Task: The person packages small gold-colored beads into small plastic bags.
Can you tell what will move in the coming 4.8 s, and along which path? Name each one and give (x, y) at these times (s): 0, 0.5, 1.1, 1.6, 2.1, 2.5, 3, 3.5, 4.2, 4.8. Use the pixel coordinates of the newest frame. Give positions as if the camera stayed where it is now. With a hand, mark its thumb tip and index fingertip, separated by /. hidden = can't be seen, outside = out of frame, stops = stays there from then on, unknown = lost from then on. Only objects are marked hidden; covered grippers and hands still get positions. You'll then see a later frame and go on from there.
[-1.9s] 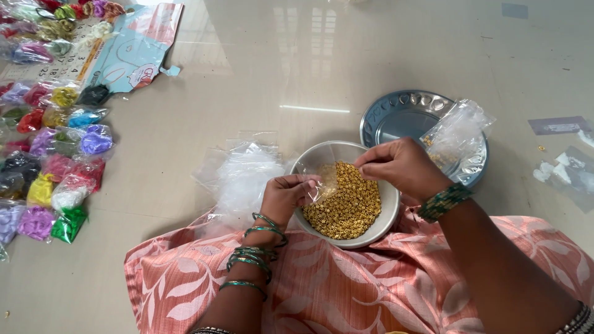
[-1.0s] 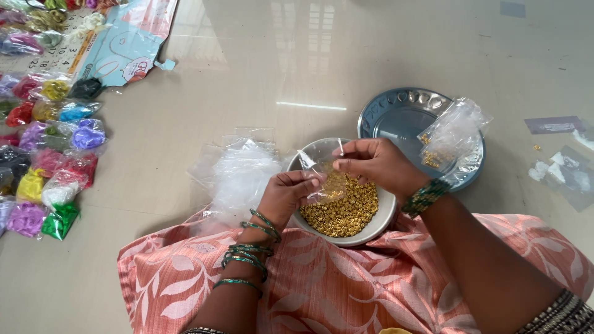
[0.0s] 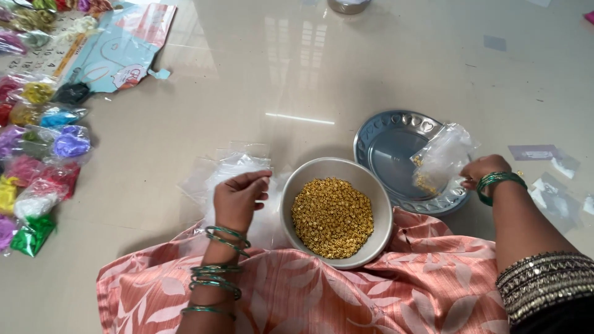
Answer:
small clear plastic bag: (453, 190) hidden hidden hidden hidden hidden hidden hidden (442, 204) (442, 204)
small clear plastic bag: hidden hidden hidden hidden hidden hidden hidden hidden (233, 186) (303, 186)
left hand: (264, 178)/(269, 173) (166, 175)/(170, 172) (233, 220)/(213, 204) (280, 219)/(263, 201) (277, 198)/(263, 193) (243, 187)/(239, 190) (228, 213)/(212, 191) (221, 197)/(222, 193) (225, 188)/(222, 188) (299, 196)/(300, 187)
right hand: (460, 171)/(462, 170) (420, 183)/(418, 181) (412, 152)/(409, 148) (363, 184)/(363, 174) (358, 187)/(358, 177) (360, 194)/(360, 183) (360, 197)/(358, 188) (356, 202)/(355, 190) (325, 213)/(322, 200) (313, 190)/(308, 191)

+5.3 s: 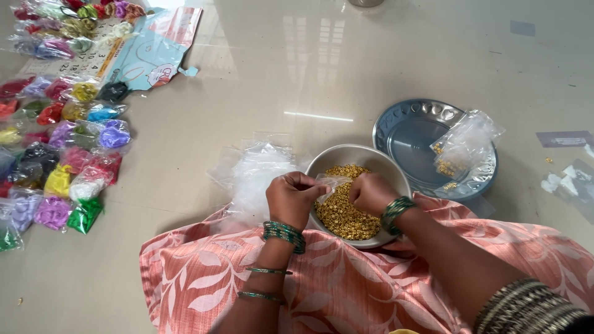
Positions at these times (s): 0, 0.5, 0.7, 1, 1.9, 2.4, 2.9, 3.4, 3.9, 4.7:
left hand: (326, 187)/(318, 186) (330, 195)/(323, 191) (332, 198)/(327, 192) (331, 199)/(326, 193) (332, 197)/(329, 192) (323, 187)/(323, 185) (319, 182)/(318, 179) (315, 179)/(317, 179) (322, 186)/(319, 184) (327, 188)/(324, 186)
right hand: (356, 202)/(353, 201) (352, 180)/(346, 175) (351, 178)/(346, 174) (351, 182)/(343, 179) (354, 182)/(349, 181) (370, 162)/(367, 160) (366, 167)/(364, 160) (362, 160)/(357, 154) (353, 165)/(348, 158) (343, 163)/(336, 158)

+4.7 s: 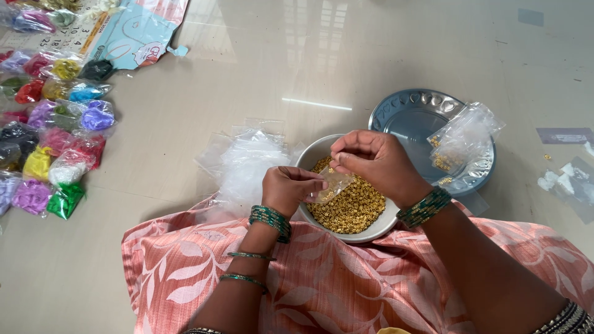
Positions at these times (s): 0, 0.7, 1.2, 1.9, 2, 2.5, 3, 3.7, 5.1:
small clear plastic bag: (330, 184) (335, 177) (426, 161) hidden hidden hidden hidden hidden hidden
left hand: (323, 181)/(321, 179) (322, 184)/(325, 183) (314, 179)/(318, 176) (311, 181)/(312, 176) (309, 180)/(310, 176) (306, 184)/(306, 179) (290, 167)/(290, 162) (279, 207)/(260, 176) (281, 175)/(287, 158)
right hand: (341, 156)/(334, 151) (346, 163)/(347, 165) (434, 149)/(431, 150) (481, 186)/(492, 184) (475, 202)/(481, 202) (464, 157)/(459, 154) (434, 179)/(430, 175) (427, 138)/(424, 134) (329, 181)/(319, 163)

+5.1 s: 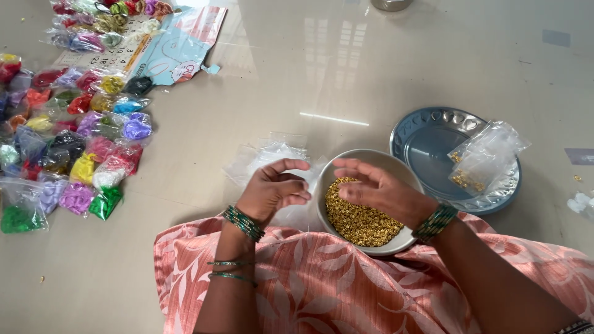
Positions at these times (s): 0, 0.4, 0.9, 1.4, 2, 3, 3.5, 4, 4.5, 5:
small clear plastic bag: (311, 190) (332, 179) (337, 183) (335, 187) (339, 185) (337, 191) (341, 190) (341, 192) (466, 188) (484, 197)
left hand: (300, 184)/(306, 168) (317, 191)/(322, 180) (329, 191)/(326, 195) (337, 193)/(334, 192) (334, 196)/(329, 195) (329, 195)/(329, 192) (326, 191)/(330, 190) (327, 192)/(331, 192) (317, 192)/(323, 188) (270, 173)/(273, 171)
right hand: (346, 191)/(336, 173) (349, 183)/(341, 183) (344, 198)/(334, 193) (345, 195)/(341, 196) (358, 223)/(363, 212) (370, 185)/(366, 180) (371, 196)/(367, 191) (359, 189)/(353, 184) (472, 178)/(470, 177) (498, 177)/(501, 175)

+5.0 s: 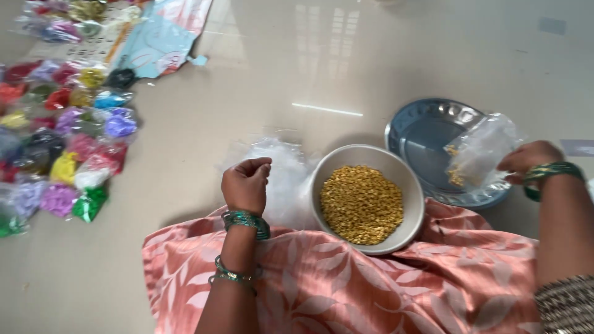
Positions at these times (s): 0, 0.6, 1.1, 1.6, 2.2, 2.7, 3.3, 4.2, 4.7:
small clear plastic bag: hidden hidden (320, 183) (339, 166) (338, 169) (341, 169) (337, 166) (344, 174) (454, 178)
left hand: (266, 165)/(269, 163) (272, 186)/(275, 185) (308, 182)/(306, 180) (333, 172)/(333, 170) (328, 174)/(327, 172) (331, 181)/(323, 177) (326, 171)/(329, 171) (335, 182)/(331, 179) (320, 185)/(328, 181)
right hand: (497, 168)/(501, 166) (382, 172)/(379, 168) (346, 185)/(339, 174) (354, 170)/(351, 171) (365, 199)/(362, 196) (361, 171)/(355, 164) (376, 174)/(371, 171) (359, 166)/(349, 150) (458, 168)/(468, 176)

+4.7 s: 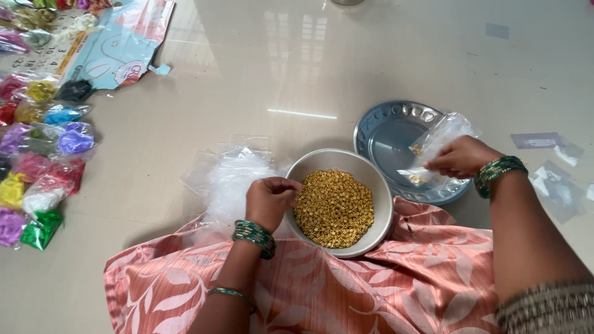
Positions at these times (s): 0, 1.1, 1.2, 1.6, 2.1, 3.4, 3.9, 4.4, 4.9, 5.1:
small clear plastic bag: hidden hidden hidden hidden (255, 191) (311, 189) (312, 184) (312, 184) (315, 185) (312, 178)
left hand: (293, 192)/(301, 187) (229, 187)/(230, 185) (246, 198)/(231, 187) (239, 199)/(227, 194) (245, 175)/(247, 177) (296, 192)/(296, 189) (298, 197)/(288, 200) (297, 198)/(290, 198) (292, 186)/(293, 185) (295, 188)/(290, 188)
right hand: (424, 167)/(433, 174) (422, 177)/(428, 170) (421, 168)/(427, 164) (371, 158)/(369, 158) (327, 189)/(326, 178) (326, 194)/(329, 192) (344, 196)/(341, 193) (337, 173)/(331, 167) (368, 155)/(363, 154) (354, 166)/(349, 165)

